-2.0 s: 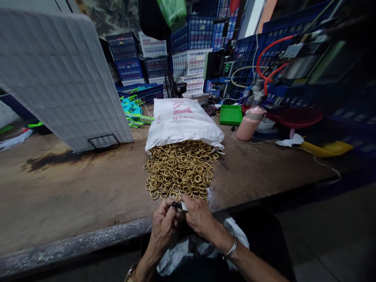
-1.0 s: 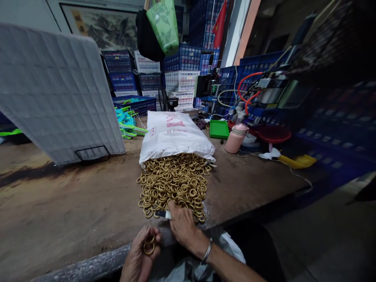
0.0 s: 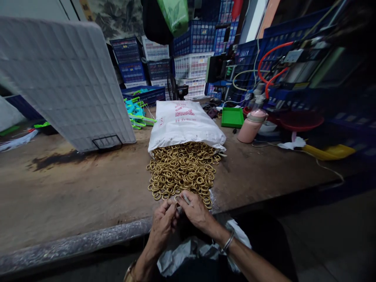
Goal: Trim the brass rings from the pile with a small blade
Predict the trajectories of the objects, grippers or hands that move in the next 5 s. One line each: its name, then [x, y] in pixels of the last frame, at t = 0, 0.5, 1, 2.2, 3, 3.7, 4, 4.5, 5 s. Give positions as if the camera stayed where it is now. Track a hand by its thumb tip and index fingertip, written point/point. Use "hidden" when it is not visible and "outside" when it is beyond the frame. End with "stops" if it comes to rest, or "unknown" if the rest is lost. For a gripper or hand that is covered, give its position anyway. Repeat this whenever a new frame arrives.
small blade with white-wrapped handle: [186, 199] [179, 206] [172, 203] [175, 198] [172, 206] [168, 199] [163, 199] [165, 198] [172, 194]
brass ring: [177, 200] [172, 203] [165, 215] hidden hidden hidden hidden hidden hidden
brass ring: hidden hidden hidden [164, 199] [164, 198] [151, 214] [149, 212] hidden hidden
left hand: [177, 202]/[177, 208] [172, 203]/[173, 207] [163, 214]/[164, 224] [164, 203]/[166, 207] [165, 202]/[167, 207] [150, 208]/[155, 213] [148, 209]/[151, 206] [152, 202]/[153, 204] [163, 198]/[164, 205]
right hand: [178, 197]/[181, 205] [185, 210]/[178, 209] [181, 209]/[176, 204] [168, 197]/[169, 203] [179, 211]/[170, 207] [175, 203]/[168, 198] [171, 203]/[166, 197] [172, 202]/[167, 197] [166, 195]/[167, 201]

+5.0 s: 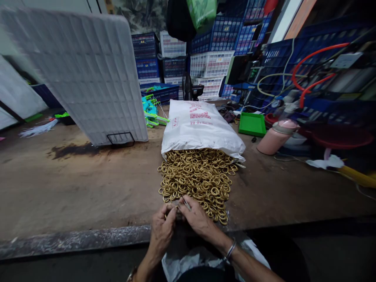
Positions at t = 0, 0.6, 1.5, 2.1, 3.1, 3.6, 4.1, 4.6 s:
small blade with white-wrapped handle: [186, 204] [190, 199] [180, 207] [171, 191] [192, 190] [191, 199] [190, 202] [191, 208]
brass ring: [177, 208] [179, 204] [173, 205] [162, 207] hidden hidden hidden hidden
left hand: [177, 207]/[177, 214] [177, 205]/[178, 213] [173, 205]/[173, 214] [162, 204]/[164, 209] [180, 209]/[183, 202] [180, 212]/[183, 206] [183, 210]/[184, 217] [180, 208]/[181, 218]
right hand: [180, 203]/[180, 210] [182, 198]/[183, 206] [188, 214]/[179, 211] [178, 192]/[176, 191] [185, 200]/[186, 204] [186, 203]/[186, 208] [183, 202]/[185, 208] [191, 211]/[190, 215]

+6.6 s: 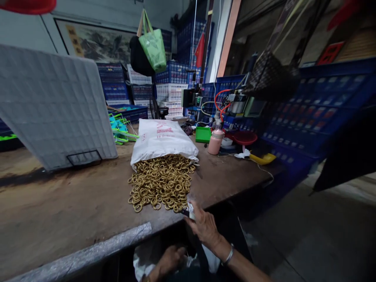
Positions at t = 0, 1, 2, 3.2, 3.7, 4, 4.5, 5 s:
small blade with white-wrapped handle: [189, 213] [182, 182] [189, 192] [184, 202] [185, 203] [183, 212] [181, 217] [176, 203]
brass ring: hidden hidden [179, 195] [175, 206] [177, 210] [175, 211] [174, 211] [169, 212]
left hand: [190, 249]/[186, 258] [175, 190]/[174, 192] unknown
right hand: [188, 218]/[189, 204] [179, 182]/[180, 188] [181, 193]/[185, 202] [176, 203]/[177, 210] [178, 204]/[178, 212] [182, 213]/[179, 216] [188, 222]/[180, 220] [182, 205]/[179, 197]

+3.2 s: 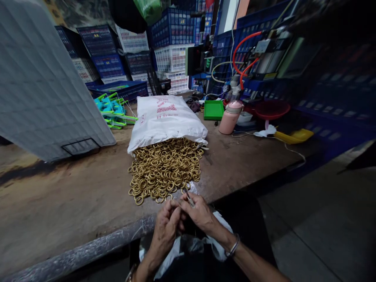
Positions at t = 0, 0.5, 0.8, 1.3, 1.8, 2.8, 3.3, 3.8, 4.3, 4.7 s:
small blade with white-wrapped handle: [190, 198] [190, 198] [189, 207] [186, 211] [181, 194] [186, 196] [190, 194] [185, 195] [190, 183] [181, 204]
brass ring: [179, 203] [181, 208] [179, 209] [178, 210] [171, 211] hidden hidden hidden [168, 223] hidden
brass ring: hidden hidden hidden hidden hidden [176, 200] [179, 201] [178, 206] [172, 207] hidden
left hand: [181, 206]/[181, 209] [180, 209]/[183, 216] [178, 209]/[179, 216] [179, 212]/[179, 221] [173, 209]/[175, 210] [177, 201]/[178, 206] [176, 200]/[177, 208] [176, 205]/[177, 215] [173, 203]/[176, 204] [174, 201]/[176, 206]
right hand: [179, 201]/[181, 206] [182, 200]/[182, 209] [188, 209]/[184, 212] [194, 218]/[186, 215] [188, 197]/[184, 188] [177, 197]/[181, 202] [183, 195]/[182, 200] [193, 201]/[187, 195] [195, 186]/[193, 183] [184, 205]/[179, 202]

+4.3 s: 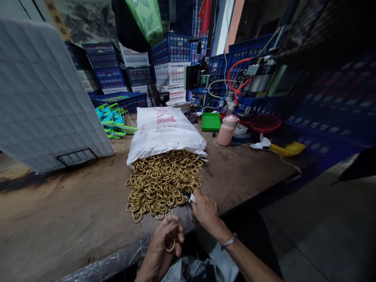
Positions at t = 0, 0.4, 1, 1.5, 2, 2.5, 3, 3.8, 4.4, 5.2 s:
small blade with white-wrapped handle: [190, 197] [182, 221] [186, 215] [187, 215] [179, 222] [181, 211] [170, 210] [166, 230] [165, 230] [168, 213]
brass ring: hidden [173, 219] [177, 222] [174, 220] [169, 216] [165, 225] hidden hidden hidden hidden
bunch of brass rings: hidden hidden hidden hidden hidden hidden [151, 249] hidden hidden [139, 254]
left hand: [175, 221]/[178, 222] [176, 218]/[177, 223] [175, 221]/[177, 229] [172, 219]/[173, 226] [172, 220]/[173, 227] [164, 225]/[167, 235] [154, 228]/[156, 232] [157, 231]/[156, 237] [158, 233]/[157, 242] [143, 235]/[146, 231]
right hand: [196, 201]/[194, 197] [186, 222]/[180, 219] [177, 213]/[181, 226] [180, 215]/[179, 221] [185, 228]/[177, 225] [184, 217]/[179, 216] [175, 215]/[172, 211] [177, 237]/[166, 232] [176, 237]/[166, 231] [173, 217]/[170, 211]

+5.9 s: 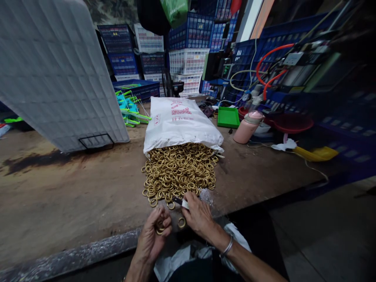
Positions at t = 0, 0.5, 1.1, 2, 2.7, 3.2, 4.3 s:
small blade with white-wrapped handle: [183, 203] [183, 205] [188, 205] [180, 223] [184, 215] [187, 214] [192, 210]
bunch of brass rings: [160, 227] hidden hidden hidden [162, 244] [173, 237] hidden
brass ring: [182, 222] [176, 204] [175, 207] [175, 224] [167, 227] hidden hidden
left hand: [162, 208]/[162, 211] [176, 205]/[177, 212] [177, 211]/[177, 214] [178, 223]/[176, 227] [165, 222]/[167, 222] [178, 219]/[177, 221] [183, 217]/[183, 226]
right hand: [187, 208]/[184, 202] [181, 206]/[177, 205] [178, 205]/[181, 211] [190, 228]/[181, 221] [188, 218]/[186, 213] [189, 215]/[185, 214] [185, 207]/[188, 216]

